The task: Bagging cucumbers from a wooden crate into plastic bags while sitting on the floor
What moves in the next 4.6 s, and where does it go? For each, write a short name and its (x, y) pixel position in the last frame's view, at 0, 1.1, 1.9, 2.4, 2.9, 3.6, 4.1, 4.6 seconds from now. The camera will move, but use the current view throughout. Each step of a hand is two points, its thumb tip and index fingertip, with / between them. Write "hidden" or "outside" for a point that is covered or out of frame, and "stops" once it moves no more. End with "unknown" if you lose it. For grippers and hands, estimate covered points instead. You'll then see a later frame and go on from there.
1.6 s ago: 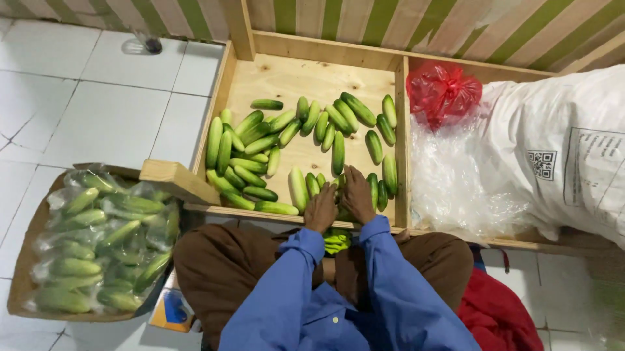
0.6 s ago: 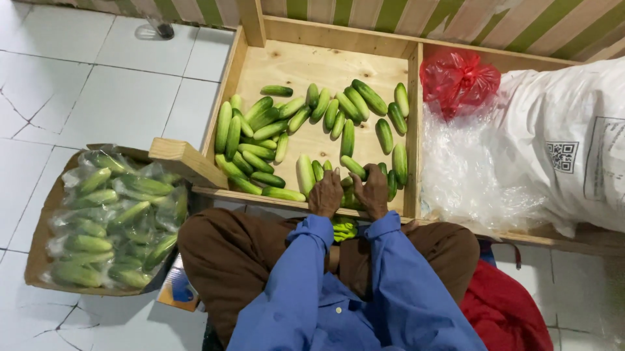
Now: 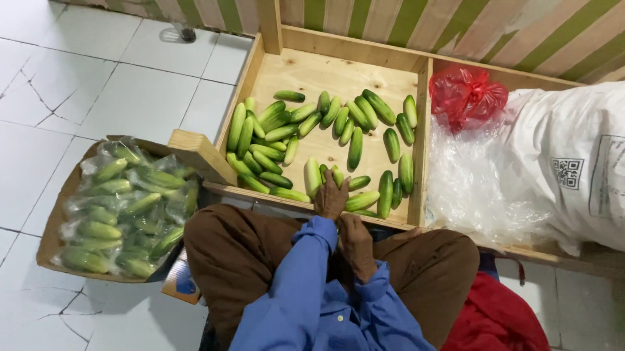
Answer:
small light green cucumber: (337, 179) (339, 183) (325, 175) (322, 195) (335, 208) (348, 220) (345, 220) (333, 199)
neon yellow-green cloth: hidden hidden (336, 237) (352, 221) (340, 219) (365, 210) (332, 214) (344, 247)
left hand: (349, 179)/(334, 173) (345, 182)/(336, 171) (331, 175)/(322, 166) (316, 185)/(317, 179) (330, 202)/(331, 199) (355, 212)/(356, 204) (355, 217)/(350, 204) (333, 189)/(338, 196)
right hand: (340, 228)/(340, 218) (333, 231)/(334, 227) (336, 226)/(336, 220) (351, 218)/(360, 209) (340, 235)/(344, 224) (364, 207)/(372, 198) (355, 212)/(343, 217) (346, 244)/(348, 238)

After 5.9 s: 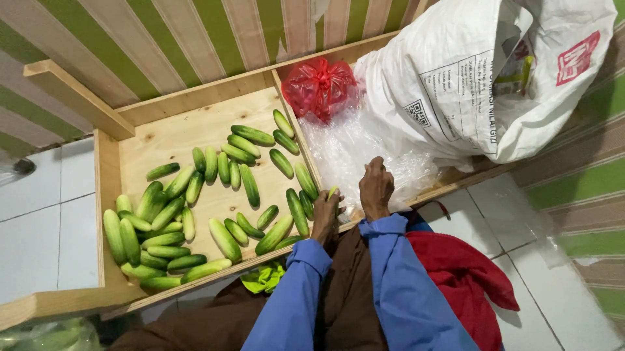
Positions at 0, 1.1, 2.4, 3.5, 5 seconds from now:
small light green cucumber: (333, 196) (233, 217) (252, 235) (267, 257) (270, 273)
clear plastic bag: (376, 161) (256, 200) (190, 240) (212, 256) (215, 258)
left hand: (337, 189)/(338, 193) (224, 208)/(227, 199) (221, 256)/(218, 264) (222, 284)/(213, 285) (217, 287)/(214, 278)
right hand: (366, 165)/(370, 167) (294, 210)/(296, 189) (237, 248)/(247, 243) (249, 273)/(259, 264) (268, 280)/(273, 255)

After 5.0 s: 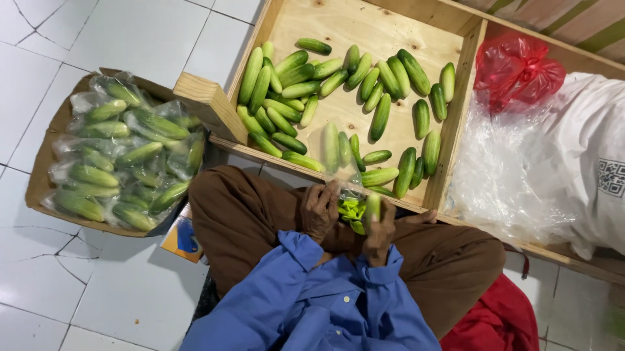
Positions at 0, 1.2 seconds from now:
small light green cucumber: (372, 210) (355, 186)
right hand: (367, 213)/(385, 197) (352, 203)/(360, 203)

